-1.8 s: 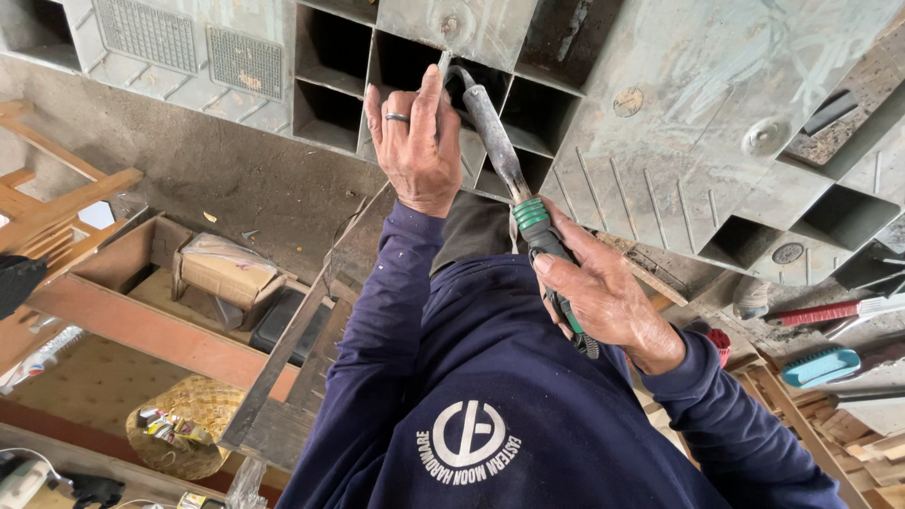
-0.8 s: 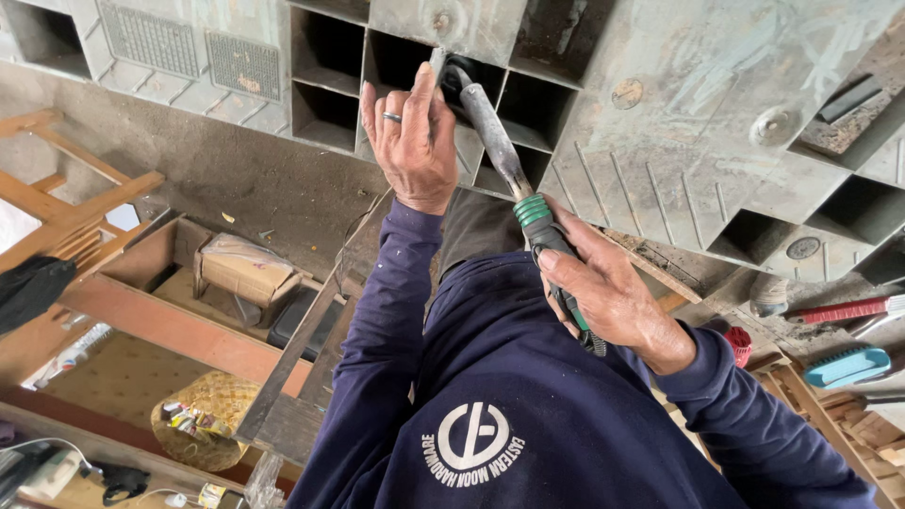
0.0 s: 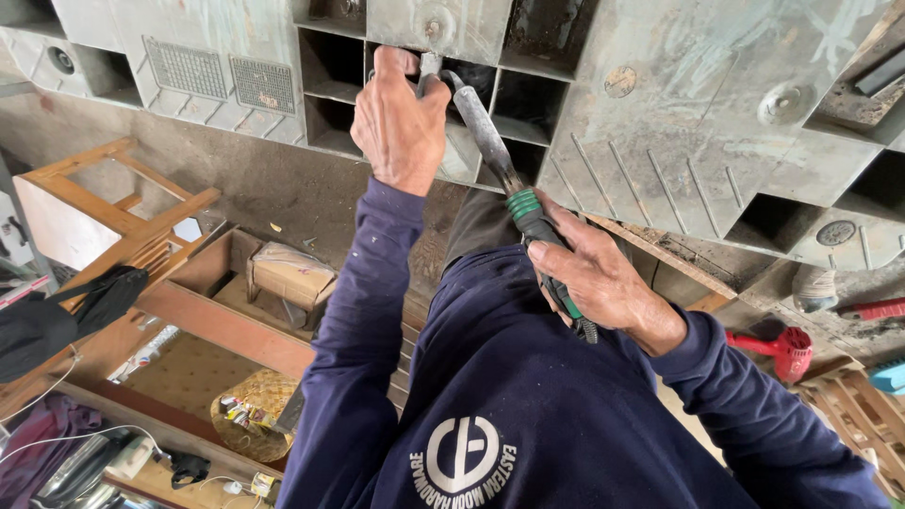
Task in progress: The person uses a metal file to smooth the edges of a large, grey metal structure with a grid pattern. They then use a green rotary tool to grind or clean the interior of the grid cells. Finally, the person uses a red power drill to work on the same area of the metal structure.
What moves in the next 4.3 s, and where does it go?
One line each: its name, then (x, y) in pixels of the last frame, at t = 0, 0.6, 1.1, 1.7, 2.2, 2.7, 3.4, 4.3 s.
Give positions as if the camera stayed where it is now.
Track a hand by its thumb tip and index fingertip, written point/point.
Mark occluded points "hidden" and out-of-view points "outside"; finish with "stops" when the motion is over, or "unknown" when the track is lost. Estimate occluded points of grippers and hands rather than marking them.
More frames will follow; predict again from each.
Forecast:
left hand: (432, 79)/(414, 76) (436, 73)/(415, 75) (432, 74)/(413, 79) (434, 69)/(414, 76) (428, 67)/(410, 78) (427, 64)/(411, 70) (429, 64)/(412, 70) (429, 67)/(421, 52)
right hand: (538, 251)/(531, 193) (525, 243)/(526, 186) (537, 248)/(534, 196) (522, 254)/(520, 196) (512, 258)/(516, 199) (532, 248)/(526, 193) (538, 240)/(521, 189) (539, 238)/(519, 186)

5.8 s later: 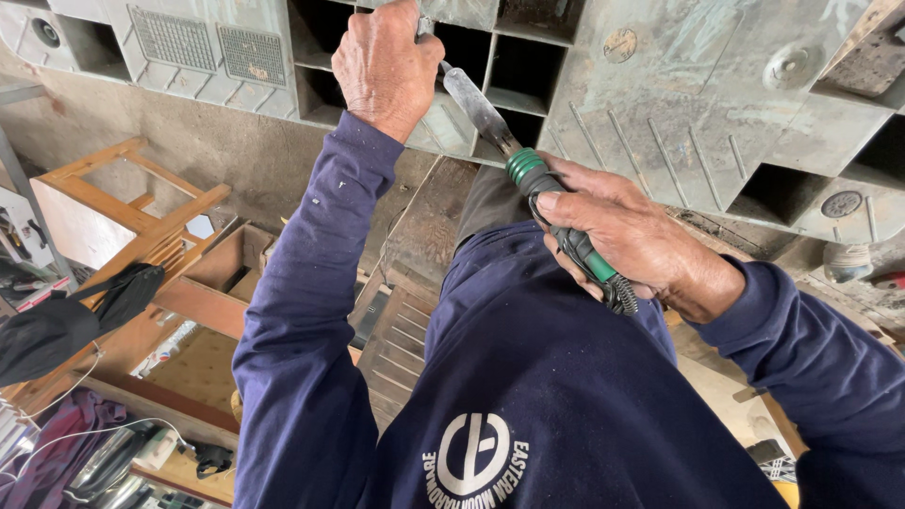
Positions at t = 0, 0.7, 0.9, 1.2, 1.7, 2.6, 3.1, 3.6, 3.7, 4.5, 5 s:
green-handled soldering iron: (525, 164) (532, 156) (526, 160) (521, 156) (516, 150) (518, 145) (498, 115) (508, 102) (509, 105) (511, 108) (522, 102)
left hand: (425, 42)/(411, 39) (427, 45)/(411, 28) (427, 47)/(412, 33) (429, 47)/(416, 16) (429, 42)/(417, 15) (427, 39)/(410, 51) (411, 19)/(406, 23) (415, 32)/(414, 32) (416, 32)/(415, 30) (416, 18)/(415, 30) (426, 27)/(420, 35)
right hand: (549, 198)/(522, 153) (562, 183)/(532, 188) (562, 179)/(543, 210) (563, 167)/(544, 201) (563, 163)/(537, 191) (550, 170)/(534, 208) (547, 118)/(533, 160) (564, 94)/(525, 138) (561, 98)/(513, 135) (560, 114)/(503, 136) (575, 101)/(515, 127)

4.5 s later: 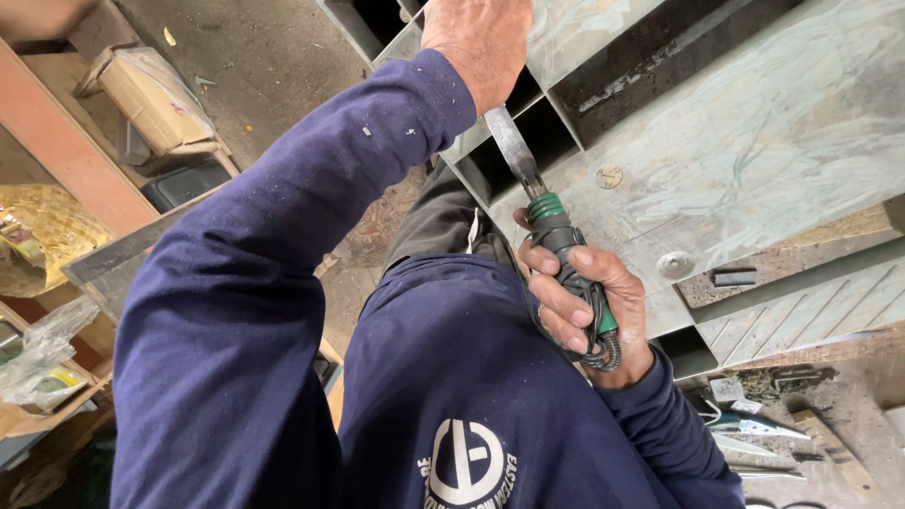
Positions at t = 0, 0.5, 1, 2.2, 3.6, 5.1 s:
left hand: (496, 35)/(487, 42) (494, 46)/(486, 48) (493, 48)/(488, 52) (507, 48)/(501, 48) (515, 48)/(511, 45) (527, 51)/(521, 51)
right hand: (580, 250)/(517, 215) (592, 247)/(529, 216) (591, 244)/(533, 214) (570, 250)/(545, 267) (559, 250)/(512, 218) (569, 259)/(526, 241)

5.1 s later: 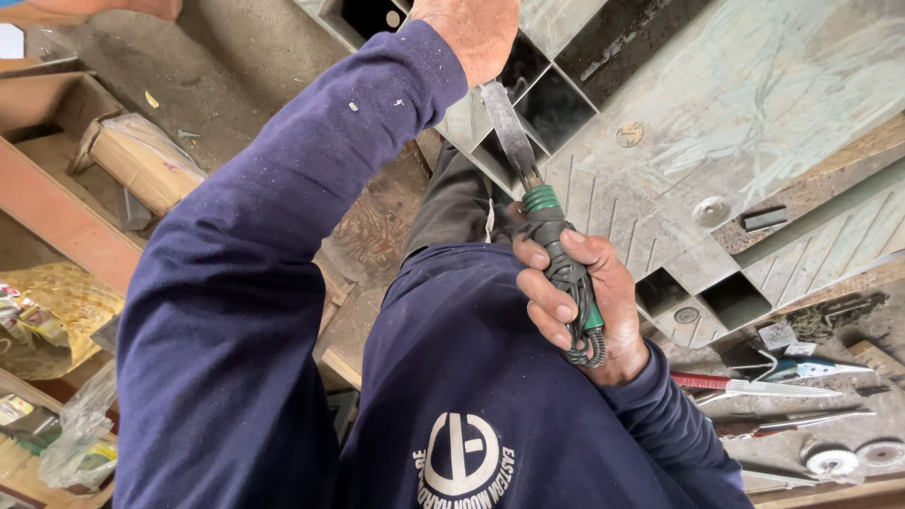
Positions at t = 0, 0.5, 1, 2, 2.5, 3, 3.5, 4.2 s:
green-handled soldering iron: (540, 199) (538, 206) (522, 215) (516, 207) (517, 207) (527, 221) (539, 232) (579, 221)
left hand: (487, 25)/(481, 26) (495, 29)/(492, 22) (497, 25)/(492, 22) (500, 26)/(493, 30) (499, 28)/(493, 33) (496, 28)/(492, 26) (481, 31)/(473, 11) (472, 92)/(470, 56)
right hand: (572, 230)/(525, 220) (564, 246)/(513, 214) (549, 253)/(501, 217) (540, 246)/(492, 211) (540, 244)/(491, 209) (553, 258)/(504, 220) (527, 291)/(531, 232) (583, 274)/(587, 220)

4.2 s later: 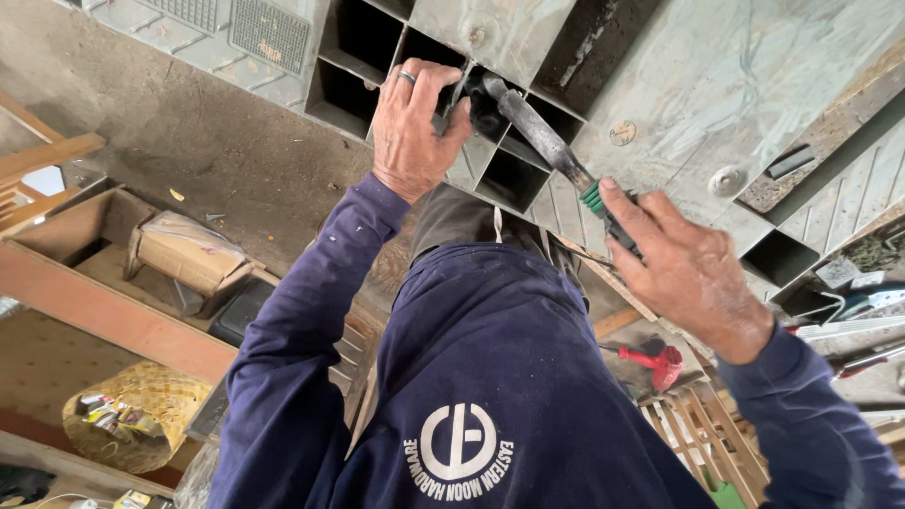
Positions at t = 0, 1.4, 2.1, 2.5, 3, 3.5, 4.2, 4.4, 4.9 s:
green-handled soldering iron: (597, 197) (585, 159) (568, 153) (578, 157) (571, 153) (572, 160) (566, 174) stops
small grey plastic piece: (455, 99) (450, 90) (452, 84) (458, 78) (459, 76) (450, 79) (466, 58) stops
left hand: (463, 104)/(453, 73) (452, 107)/(452, 91) (454, 105)/(452, 88) (455, 104)/(452, 88) (455, 100)/(455, 83) (436, 93)/(443, 78) (444, 57)/(472, 53) stops
right hand: (614, 246)/(604, 194) (650, 208)/(591, 163) (612, 197)/(580, 156) (632, 206)/(590, 164) (621, 197)/(585, 156) (611, 207)/(587, 164) (581, 232)/(584, 171) stops

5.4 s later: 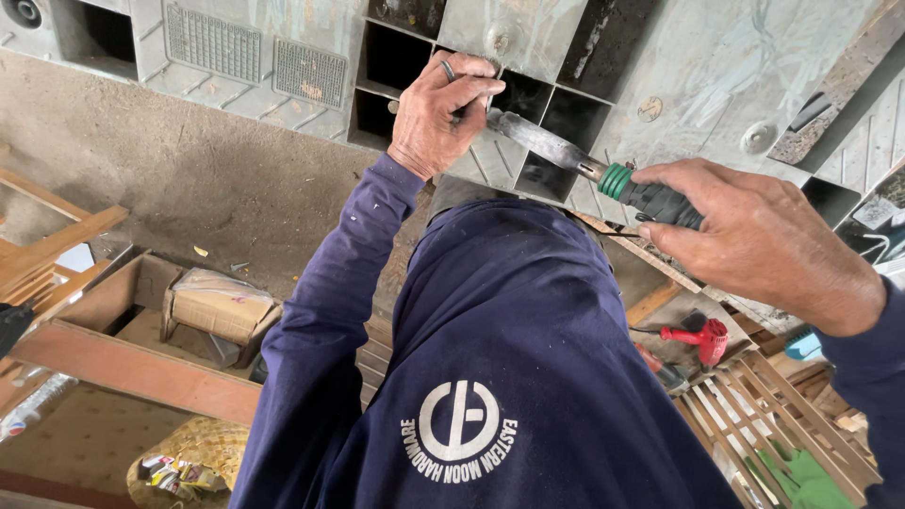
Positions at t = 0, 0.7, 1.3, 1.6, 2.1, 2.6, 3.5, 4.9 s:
green-handled soldering iron: (614, 180) (607, 179) (594, 177) (604, 180) (682, 257) (867, 315) outside hidden
small grey plastic piece: (491, 93) hidden hidden hidden hidden outside stops
left hand: (481, 97)/(497, 84) (479, 88)/(464, 87) (471, 80)/(459, 78) (474, 85)/(456, 84) (516, 155)/(498, 161) (846, 365)/(858, 337) outside (875, 337)/(849, 319)
right hand: (642, 237)/(645, 179) (634, 230)/(632, 180) (624, 227)/(616, 177) (639, 229)/(631, 178) (690, 309)/(711, 257) (832, 343)/(872, 329) outside (827, 295)/(855, 281)

